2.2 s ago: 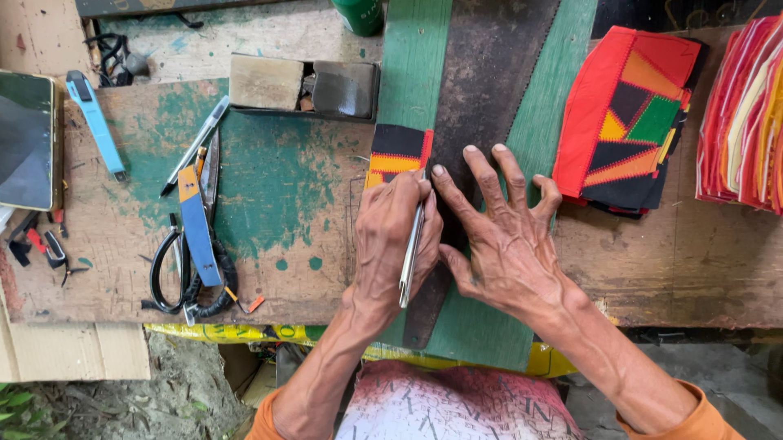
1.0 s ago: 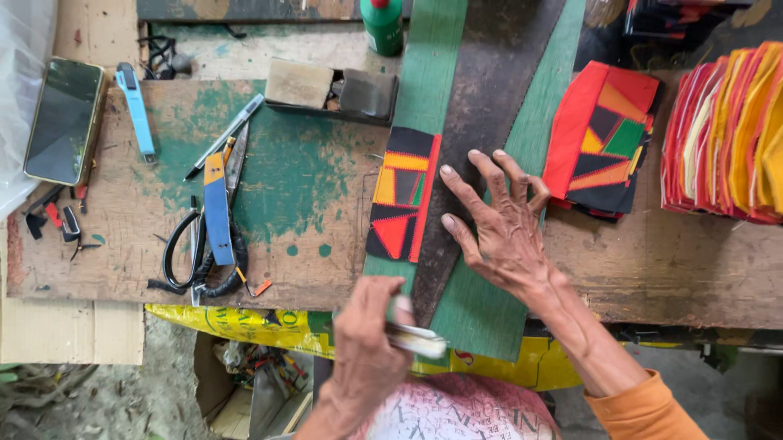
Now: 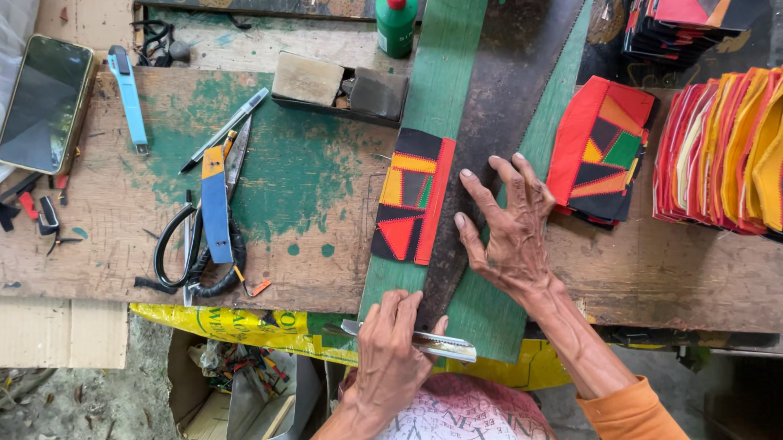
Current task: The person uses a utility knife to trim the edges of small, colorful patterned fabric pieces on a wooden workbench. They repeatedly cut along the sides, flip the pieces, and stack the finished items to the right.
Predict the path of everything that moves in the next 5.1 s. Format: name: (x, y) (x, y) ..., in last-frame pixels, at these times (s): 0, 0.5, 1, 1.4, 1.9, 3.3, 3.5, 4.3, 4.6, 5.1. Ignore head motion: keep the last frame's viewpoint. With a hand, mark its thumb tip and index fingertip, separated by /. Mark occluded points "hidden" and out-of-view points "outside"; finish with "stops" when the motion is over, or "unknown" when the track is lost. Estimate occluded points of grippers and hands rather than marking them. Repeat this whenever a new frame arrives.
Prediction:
silver utility knife: (412, 341) (413, 340) (416, 339) (417, 339) (415, 334) (420, 218) (423, 219) (433, 228) (429, 260) (421, 311)
left hand: (442, 322)/(416, 290) (442, 322)/(418, 291) (446, 321)/(421, 291) (445, 321)/(421, 290) (448, 324)/(421, 285) (440, 190)/(436, 170) (444, 192)/(439, 171) (456, 194)/(452, 176) (449, 226)/(447, 206) (435, 274)/(435, 253)
right hand: (461, 222)/(465, 177) (462, 221)/(465, 176) (465, 221)/(460, 173) (455, 228)/(460, 175) (447, 245)/(458, 171) (453, 242)/(461, 167) (454, 242)/(461, 167) (461, 240)/(461, 169) (458, 241)/(461, 170) (452, 242)/(458, 172)

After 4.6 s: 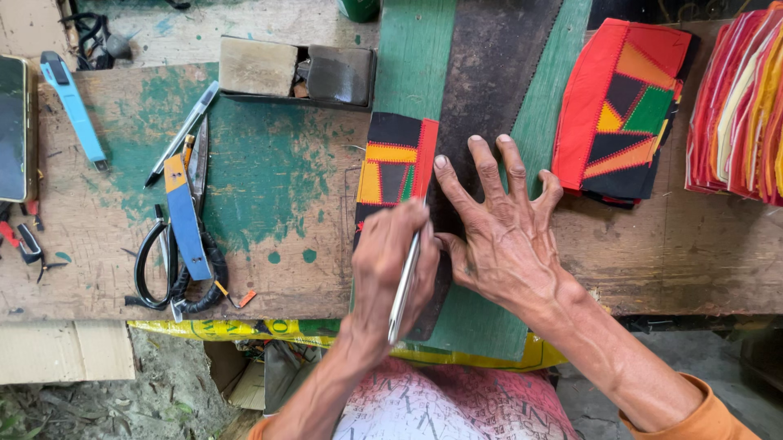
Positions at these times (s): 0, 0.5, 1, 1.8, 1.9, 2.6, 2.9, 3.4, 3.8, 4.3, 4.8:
silver utility knife: (406, 276) (401, 331) (383, 263) (415, 232) (416, 233) (415, 242) (404, 327) (407, 332) (386, 274) (401, 232) (420, 237)
left hand: (428, 233)/(423, 213) (417, 285)/(414, 266) (409, 229)/(404, 201) (436, 192)/(427, 174) (437, 193)/(430, 179) (435, 208)/(430, 194) (422, 290)/(416, 271) (422, 290)/(415, 275) (416, 238)/(408, 217) (422, 196)/(418, 182) (439, 199)/(432, 184)

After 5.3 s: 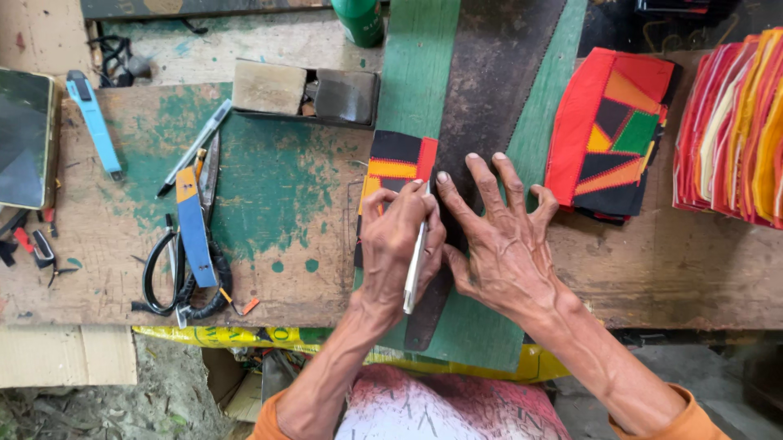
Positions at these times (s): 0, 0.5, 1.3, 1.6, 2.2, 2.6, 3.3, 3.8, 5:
silver utility knife: (418, 251) (406, 247) (414, 262) (414, 299) (315, 364) (284, 369) (328, 335) (378, 307) (392, 306)
dark rusty saw blade: (483, 112) (483, 112) (483, 112) (483, 112) (491, 122) (493, 129) stops
red-edged patchwork piece with black and yellow stripes: (399, 171) (399, 171) (399, 171) (399, 171) (399, 171) (429, 214) (422, 269) (436, 267) (436, 264)
left hand: (438, 218)/(431, 205) (426, 217)/(422, 209) (435, 226)/(429, 211) (432, 263)/(427, 244) (344, 315)/(335, 296) (305, 337)/(298, 311) (348, 306)/(345, 277) (394, 279)/(392, 257) (406, 277)/(406, 256)
right hand: (452, 252)/(443, 180) (444, 255)/(444, 180) (451, 249)/(443, 181) (448, 249)/(446, 179) (462, 208)/(441, 185) (471, 194)/(487, 192) (421, 236)/(440, 194) (445, 223)/(447, 196) (449, 217)/(436, 199)

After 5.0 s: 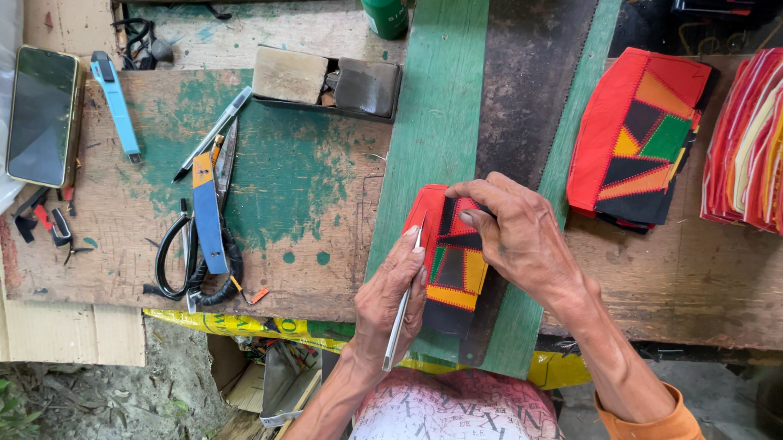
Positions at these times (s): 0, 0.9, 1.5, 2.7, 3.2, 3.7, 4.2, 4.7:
silver utility knife: (404, 299) (415, 298) (404, 303) (409, 297) (412, 295) (418, 282) (406, 297) (410, 301)
right hand: (468, 212)/(455, 192) (468, 211)/(449, 192) (439, 228)/(450, 191) (443, 226)/(450, 189) (445, 227)/(448, 190) (451, 223)/(449, 188) (456, 220)/(442, 189) (462, 224)/(444, 190)

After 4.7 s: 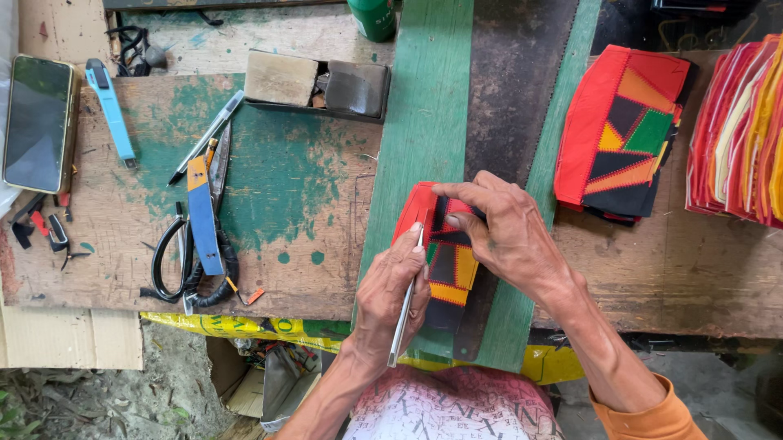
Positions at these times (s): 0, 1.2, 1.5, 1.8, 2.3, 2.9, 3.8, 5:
silver utility knife: (406, 296) (416, 293) (416, 291) (390, 278) (343, 305) (333, 244) (371, 211) (350, 230)
red-edged patchwork piece with black and yellow stripes: (444, 257) (446, 256) (445, 256) (441, 255) (442, 255) (632, 140) (683, 126) (683, 126)
yellow-edged patchwork piece: hidden hidden hidden hidden outside outside outside (456, 183)
left hand: (423, 269)/(422, 249) (426, 270)/(427, 245) (427, 270)/(428, 248) (410, 260)/(413, 239) (361, 279)/(352, 263) (342, 224)/(337, 211) (373, 213)/(371, 193) (362, 205)/(361, 190)
right hand: (455, 220)/(437, 187) (456, 218)/(441, 187) (455, 217)/(441, 188) (462, 213)/(442, 186) (461, 212)/(443, 185) (647, 82)/outside outside (483, 218)/(497, 190)

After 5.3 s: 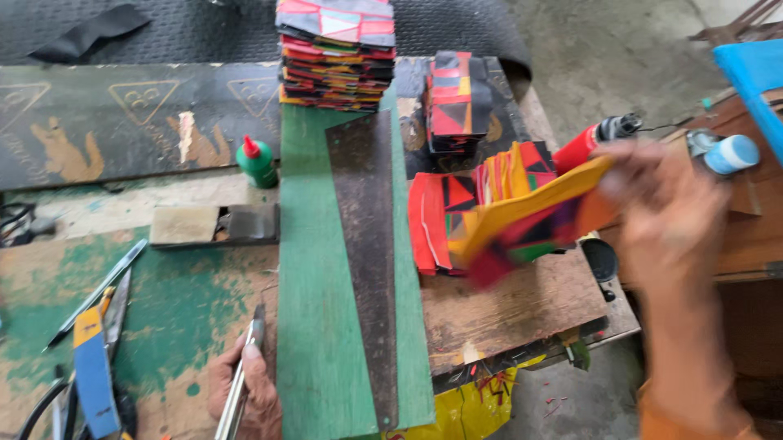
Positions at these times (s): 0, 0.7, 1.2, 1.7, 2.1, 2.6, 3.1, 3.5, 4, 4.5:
silver utility knife: (242, 379) (252, 366) (253, 364) (253, 354) (251, 355) (253, 360) (250, 372) (248, 372) (239, 381) (246, 376)
red-edged patchwork piece with black and yellow stripes: (443, 220) (449, 226) (447, 229) (572, 188) (551, 195) stops
yellow-edged patchwork piece: (536, 224) (551, 198) (551, 198) hidden hidden hidden hidden hidden hidden hidden
red-edged patchwork piece with orange stripes and green patch: (439, 223) (439, 223) (439, 223) (439, 223) (439, 223) (439, 223) (439, 223) (442, 226) (325, 302) (303, 310)
right hand: (612, 189)/(613, 168) (458, 212)/(433, 193) (441, 203)/(436, 200) (623, 116)/(568, 130) (552, 164)/(540, 120) (519, 232)/(583, 149) (444, 216)/(427, 168) (440, 193)/(436, 181) (363, 318)/(363, 295) (336, 339)/(342, 313)

